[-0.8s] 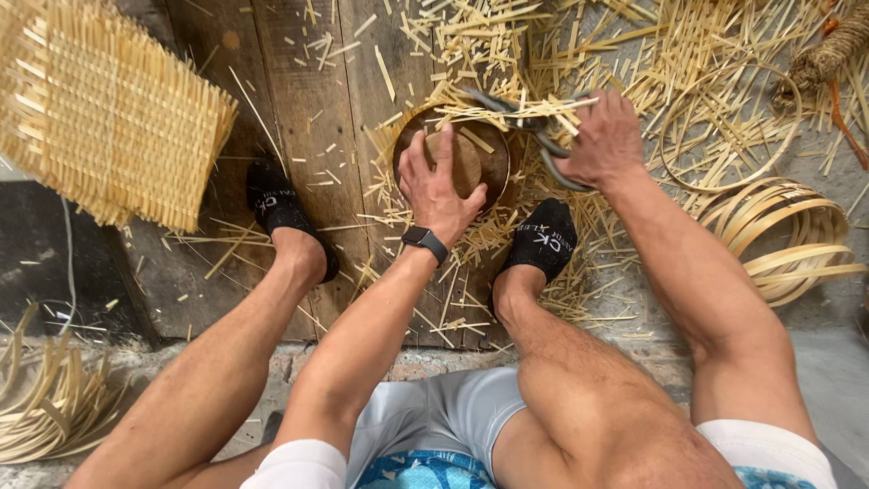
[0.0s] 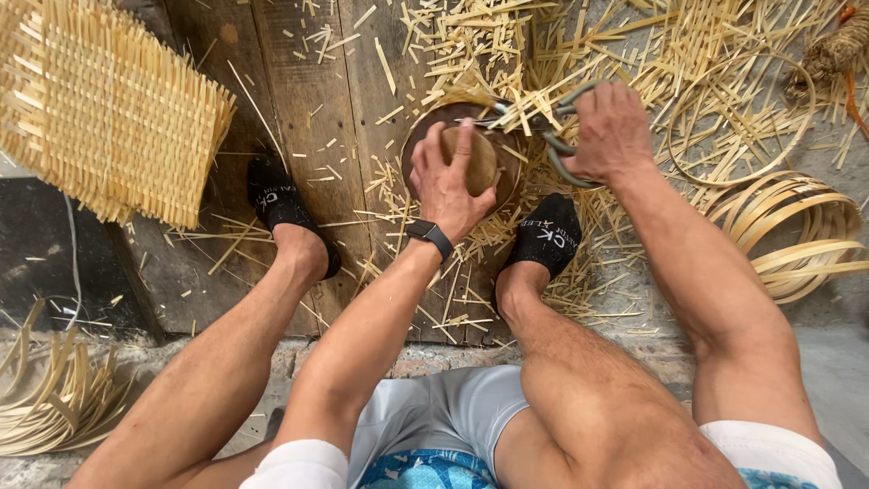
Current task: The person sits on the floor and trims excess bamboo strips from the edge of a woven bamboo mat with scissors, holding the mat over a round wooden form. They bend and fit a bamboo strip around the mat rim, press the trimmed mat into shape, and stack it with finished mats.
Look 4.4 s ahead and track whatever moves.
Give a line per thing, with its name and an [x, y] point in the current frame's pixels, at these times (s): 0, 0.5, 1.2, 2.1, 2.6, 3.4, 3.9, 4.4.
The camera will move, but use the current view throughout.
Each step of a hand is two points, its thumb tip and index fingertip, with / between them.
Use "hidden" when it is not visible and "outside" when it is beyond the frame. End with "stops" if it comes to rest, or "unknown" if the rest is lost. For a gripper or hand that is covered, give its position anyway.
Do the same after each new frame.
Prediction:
large metal scissors: [538, 122] [535, 124] [640, 82] stops
round dark wooden form: [460, 160] [463, 166] [470, 178] [474, 174] [476, 155] [505, 176] [571, 176] [525, 160]
round woven bamboo tray: [460, 155] [464, 164] [471, 175] [474, 173] [476, 155] [438, 156] [391, 138] hidden
left hand: [492, 198]/[473, 118] [469, 213]/[500, 148] [452, 102]/[448, 115] [428, 171]/[427, 167] [449, 199]/[451, 198] [381, 130]/[395, 129] [355, 170]/[362, 174] [483, 125]/[482, 128]
right hand: [564, 132]/[595, 120] [563, 140]/[587, 117] [521, 163]/[526, 155] [521, 180]/[525, 179] [511, 194]/[512, 197] [525, 195]/[516, 153] [614, 187]/[576, 168] [569, 156]/[529, 147]

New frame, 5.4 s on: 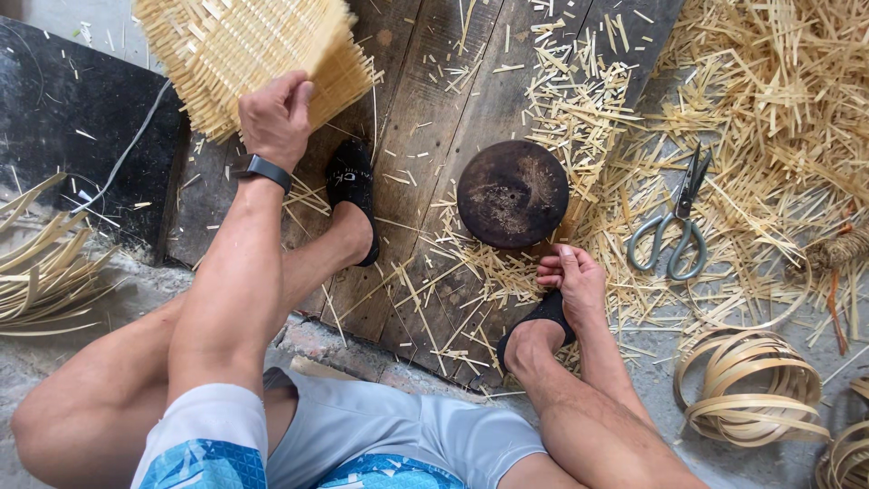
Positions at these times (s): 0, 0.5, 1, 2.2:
square woven bamboo mat: [269, 57] [279, 59] [518, 195] [497, 207]
left hand: [310, 88]/[306, 78] [309, 132]/[284, 81] [465, 240]/[503, 235] [413, 162]/[392, 136]
right hand: [565, 247]/[554, 249] [565, 248]/[554, 250] [592, 225]/[570, 224] [742, 349]/[734, 342]

